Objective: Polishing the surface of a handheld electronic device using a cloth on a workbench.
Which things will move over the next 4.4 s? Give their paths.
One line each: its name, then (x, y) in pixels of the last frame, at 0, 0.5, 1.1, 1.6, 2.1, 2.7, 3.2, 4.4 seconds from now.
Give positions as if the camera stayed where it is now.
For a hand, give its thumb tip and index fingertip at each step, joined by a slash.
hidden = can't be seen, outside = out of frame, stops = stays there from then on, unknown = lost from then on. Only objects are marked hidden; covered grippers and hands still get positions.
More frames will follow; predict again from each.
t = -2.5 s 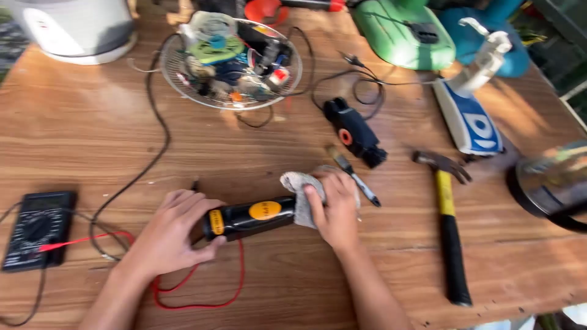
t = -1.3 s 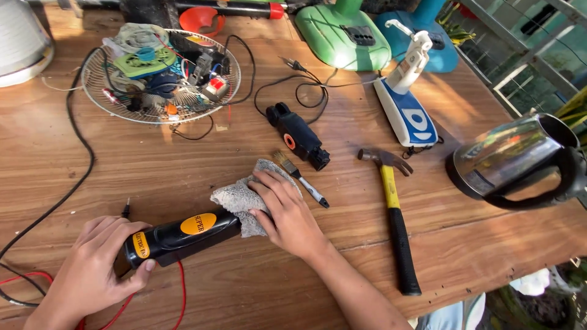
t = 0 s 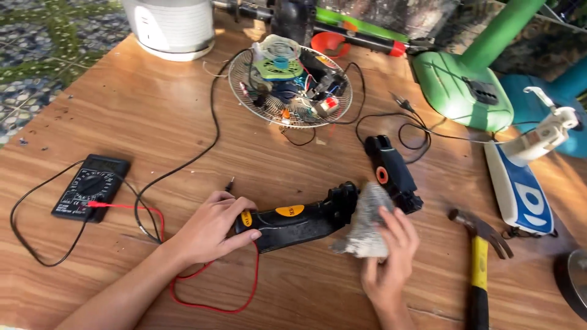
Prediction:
grey cleaning cloth: (369, 225) (392, 236) (314, 223) (290, 215) (295, 212) (308, 201) (270, 224) (300, 205)
black device with orange stickers: (295, 222) (297, 219) (276, 229) (291, 212) (298, 215) (278, 213) (308, 200) (271, 204)
left hand: (259, 233)/(253, 212) (261, 235)/(253, 215) (261, 236)/(255, 216) (259, 239)/(246, 224) (257, 246)/(253, 217) (249, 230)/(253, 209) (246, 233)/(247, 217) (234, 199)/(230, 220)
right hand: (380, 243)/(373, 228) (395, 238)/(404, 228) (298, 252)/(320, 202) (271, 240)/(277, 195) (273, 243)/(290, 192) (302, 220)/(303, 188) (268, 255)/(258, 216) (301, 228)/(291, 198)

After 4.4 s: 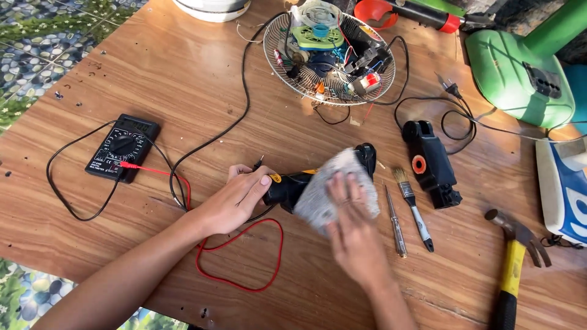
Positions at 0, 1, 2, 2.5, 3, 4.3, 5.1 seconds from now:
grey cleaning cloth: (336, 191) outside (294, 194) (343, 176) (326, 183) (340, 188) (395, 191)
black device with orange stickers: (305, 186) (327, 207) (337, 184) (304, 187) (316, 180) (304, 186) (317, 189)
left hand: (267, 177)/(260, 198) (273, 212)/(282, 190) (272, 208)/(276, 180) (272, 196)/(271, 177) (275, 194)/(271, 178) (270, 182)/(267, 177) (275, 188)/(271, 180)
right hand: (333, 215)/(327, 183) outside (273, 235)/(300, 182) (328, 193)/(344, 162) (320, 229)/(315, 171) (339, 234)/(362, 165) (431, 201)/(407, 180)

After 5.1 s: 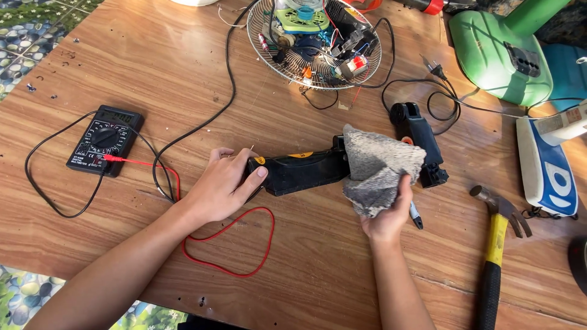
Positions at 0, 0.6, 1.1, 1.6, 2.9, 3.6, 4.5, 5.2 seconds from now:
grey cleaning cloth: (380, 170) (314, 167) (321, 167) (282, 189) (320, 163) (282, 186) (308, 171) (283, 191)
black device with orange stickers: (304, 171) (289, 175) (295, 176) (326, 168) (303, 175) (319, 164) (297, 163) (319, 177)
left hand: (261, 172)/(257, 165) (267, 184)/(261, 165) (280, 200)/(271, 167) (267, 209)/(264, 181) (266, 207)/(266, 176) (250, 197)/(262, 167) (266, 188)/(245, 181) (266, 220)/(259, 181)
right hand: (414, 177)/(391, 159) (307, 179)/(322, 140) (314, 184)/(325, 146) (282, 221)/(274, 185) (320, 173)/(321, 149) (302, 205)/(274, 185) (317, 184)/(307, 154) (278, 217)/(269, 185)

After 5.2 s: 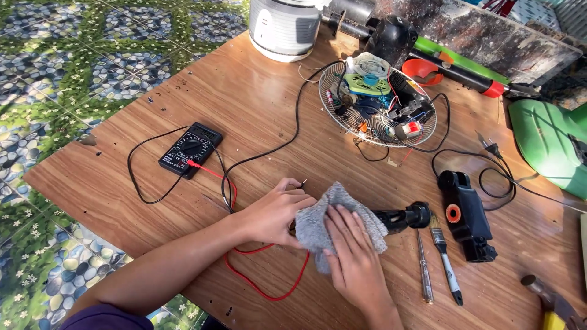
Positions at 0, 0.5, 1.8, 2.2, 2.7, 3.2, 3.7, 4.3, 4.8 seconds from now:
grey cleaning cloth: (336, 225) (334, 220) (343, 221) (356, 219) (347, 226) (358, 226) (380, 220) (361, 224) (346, 225)
left hand: (312, 250)/(312, 212) (312, 249)/(313, 213) (308, 242)/(318, 207) (312, 244)/(312, 209) (308, 246)/(316, 211) (317, 244)/(319, 211) (317, 240)/(323, 208) (317, 238)/(325, 208) (318, 241)/(321, 214)
right hand: (326, 247)/(324, 216) (328, 247)/(324, 219) (339, 264)/(343, 210) (309, 243)/(339, 198) (344, 231)/(338, 204) (328, 232)/(347, 202) (385, 232)/(389, 210) (321, 235)/(353, 204) (316, 240)/(331, 201)

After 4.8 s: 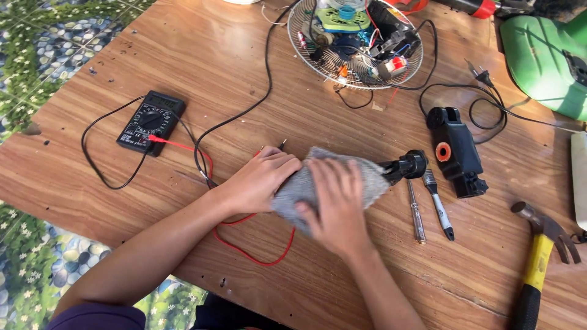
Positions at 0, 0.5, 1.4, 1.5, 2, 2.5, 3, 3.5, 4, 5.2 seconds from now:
grey cleaning cloth: (326, 185) (319, 183) (355, 172) (354, 175) (353, 180) (354, 181) (354, 176) (305, 184) (329, 172) (357, 174)
black device with orange stickers: (360, 176) (361, 176) (355, 176) (354, 177) (355, 182) (356, 180) (354, 178) (360, 178) (353, 175) (342, 176)
left hand: (300, 205)/(300, 176) (292, 206)/(296, 172) (300, 204)/(303, 165) (300, 204)/(304, 168) (302, 205)/(301, 164) (302, 207)/(299, 168) (298, 202)/(297, 169) (287, 191)/(288, 174) (291, 202)/(294, 172) (297, 199)/(297, 168)
right hand: (294, 205)/(307, 162) (281, 211)/(307, 162) (340, 181)/(348, 158) (338, 182)/(347, 160) (340, 188)/(347, 163) (340, 188)/(347, 163) (340, 185)/(348, 159) (287, 214)/(288, 174) (306, 192)/(313, 159) (346, 183)/(352, 160)

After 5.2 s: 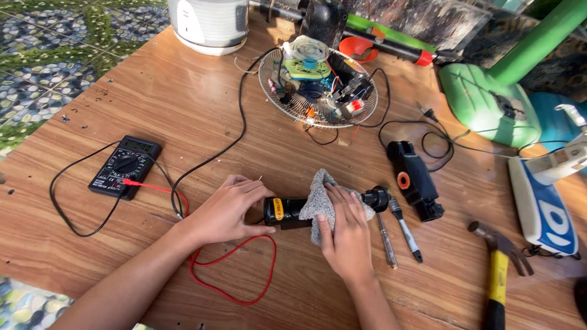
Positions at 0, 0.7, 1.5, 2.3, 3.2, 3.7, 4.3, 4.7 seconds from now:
grey cleaning cloth: (330, 205) (328, 205) (327, 207) (327, 207) (309, 214) (311, 216) (319, 209) (319, 210)
right hand: (320, 214)/(325, 192) (314, 217)/(319, 192) (315, 218)/(318, 193) (312, 220)/(314, 193) (301, 232)/(297, 199) (303, 234)/(295, 203) (308, 227)/(307, 196) (307, 225)/(308, 195)

